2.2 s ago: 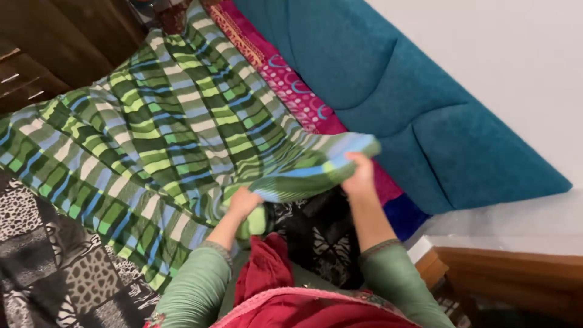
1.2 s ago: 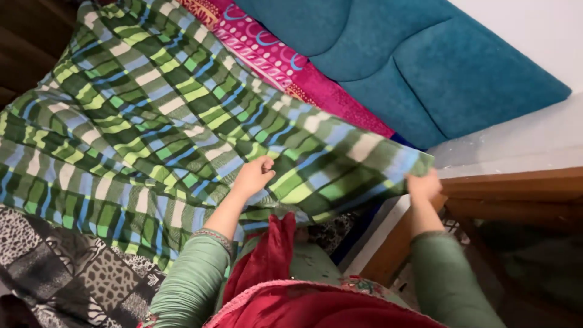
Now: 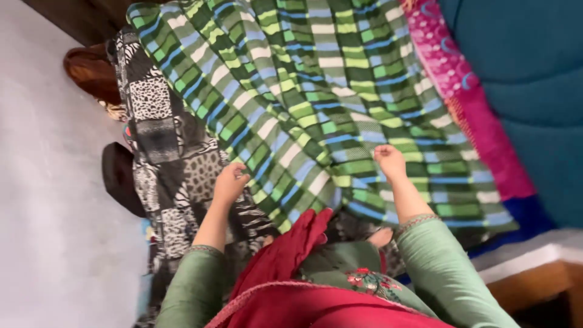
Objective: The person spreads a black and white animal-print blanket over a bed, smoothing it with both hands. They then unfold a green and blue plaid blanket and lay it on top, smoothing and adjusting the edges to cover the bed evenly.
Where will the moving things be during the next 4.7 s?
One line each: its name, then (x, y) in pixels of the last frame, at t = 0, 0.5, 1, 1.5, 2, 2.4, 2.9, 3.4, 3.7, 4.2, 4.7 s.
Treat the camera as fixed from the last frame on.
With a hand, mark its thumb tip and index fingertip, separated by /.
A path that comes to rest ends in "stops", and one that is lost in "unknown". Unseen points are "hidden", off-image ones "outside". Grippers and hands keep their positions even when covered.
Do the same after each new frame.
green and blue plaid blanket: (310, 96) (310, 96) (310, 96) (310, 96) (310, 96) (278, 125) (261, 147) (259, 149) (262, 145) (266, 149) (265, 151)
left hand: (248, 176)/(244, 168) (219, 133)/(219, 125) (209, 118)/(213, 110) (187, 141)/(196, 136) (239, 187)/(249, 181) (268, 189)/(277, 184) (277, 206)/(287, 187) (244, 232)/(251, 234) (260, 213)/(260, 212) (270, 195)/(269, 193) (266, 212)/(271, 212)
right hand: (375, 154)/(375, 150) (357, 175)/(361, 172) (322, 204)/(327, 202) (247, 258)/(255, 257) (278, 252)/(286, 254) (304, 235)/(316, 247) (259, 212)/(266, 209) (299, 216)/(300, 214) (276, 204)/(289, 209) (243, 212)/(248, 206) (293, 207)/(296, 208)

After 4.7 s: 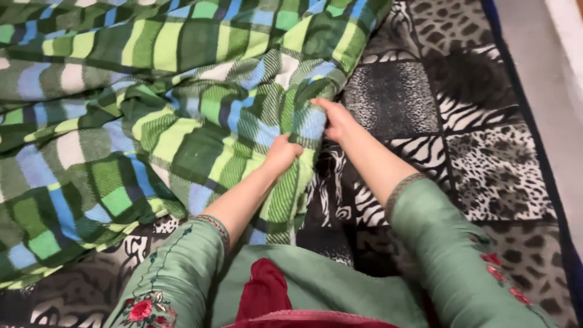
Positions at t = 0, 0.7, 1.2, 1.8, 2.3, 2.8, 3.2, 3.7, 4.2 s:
green and blue plaid blanket: (164, 105) (221, 119) (207, 124) (224, 119) outside outside (212, 41) stops
left hand: (300, 155)/(302, 148) (384, 178)/(406, 157) (161, 183)/(175, 148) (181, 155)/(179, 160) outside unknown
right hand: (305, 98)/(308, 102) (446, 144)/(455, 132) (417, 161)/(429, 153) (387, 163)/(398, 162) outside outside outside unknown

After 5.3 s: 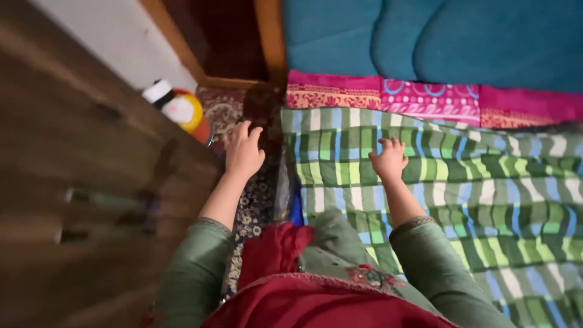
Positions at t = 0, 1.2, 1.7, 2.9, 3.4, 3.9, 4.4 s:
green and blue plaid blanket: (465, 210) (465, 210) (465, 210) (363, 149) (365, 132) (367, 116) (367, 116)
pink patterned blanket with blue border: (433, 100) (433, 100) (433, 100) (433, 100) (359, 95) (357, 98) (356, 99)
left hand: (260, 149)/(260, 128) (366, 91)/(379, 87) (329, 97)/(343, 95) (407, 115)/(418, 106) (306, 129)/(326, 132) (287, 130)/(286, 132) (287, 130)/(288, 134)
right hand: (370, 153)/(380, 141) (356, 145)/(368, 146) (325, 138)/(336, 144) (327, 165)/(334, 171) (310, 156)/(314, 157) (289, 150)/(290, 150) (283, 159)/(283, 158)

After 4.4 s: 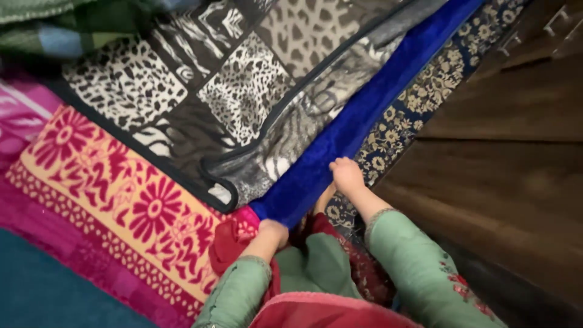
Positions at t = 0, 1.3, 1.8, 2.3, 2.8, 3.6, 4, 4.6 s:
green and blue plaid blanket: (73, 23) (73, 23) (73, 23) outside outside hidden outside hidden
black and white animal-print blanket: (241, 87) (279, 94) outside stops
pink patterned blanket with blue border: (109, 187) (6, 179) stops
left hand: (297, 217)/(295, 208) (303, 244)/(302, 223) (192, 145)/(185, 135) (192, 163)/(180, 151) (93, 115)/(128, 108) unknown
right hand: (334, 171)/(332, 171) (339, 170)/(341, 173) (247, 60)/(244, 50) (139, 1)/outside (235, 59)/(208, 59) unknown

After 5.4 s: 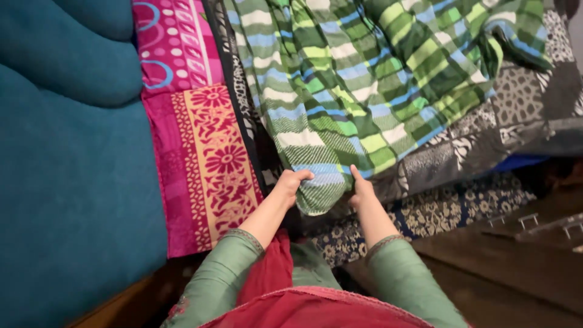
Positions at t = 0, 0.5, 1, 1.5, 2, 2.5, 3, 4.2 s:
green and blue plaid blanket: (373, 68) (397, 34) (395, 27) (388, 28) (382, 41) (393, 38) (346, 86) (310, 121)
left hand: (314, 176)/(311, 177) (354, 175)/(347, 164) (317, 111)/(319, 110) (311, 111)/(308, 108) (305, 147)/(305, 153) (352, 88)/(355, 90) (296, 173)/(286, 175) (271, 200)/(259, 174)
right hand: (347, 163)/(354, 177) (329, 151)/(340, 145) (336, 140)/(345, 131) (330, 138)/(341, 129) (327, 156)/(332, 145) (370, 142)/(372, 126) (301, 184)/(301, 182) (344, 186)/(357, 193)

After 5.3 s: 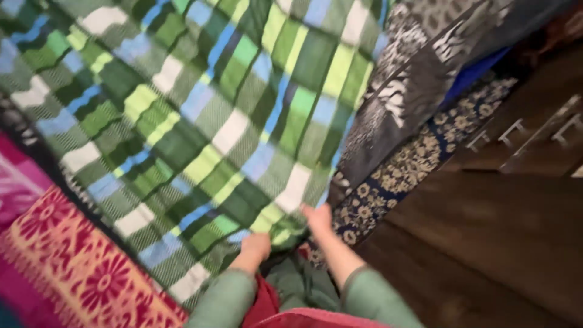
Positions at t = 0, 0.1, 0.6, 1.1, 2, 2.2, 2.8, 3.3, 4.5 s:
green and blue plaid blanket: (210, 100) (209, 110) (187, 54) (187, 54) (187, 54) (187, 54) outside outside outside
black and white animal-print blanket: (410, 82) (410, 82) (410, 82) (413, 38) (417, 43) (413, 33) stops
left hand: (265, 244)/(265, 247) (269, 248)/(266, 248) (310, 149)/(308, 144) (377, 56)/(369, 49) (408, 7)/outside (402, 6)/outside outside outside outside
right hand: (298, 205)/(307, 196) (289, 206)/(301, 201) (365, 149)/(369, 146) (441, 103)/(442, 100) (507, 39)/(527, 35) outside outside outside outside

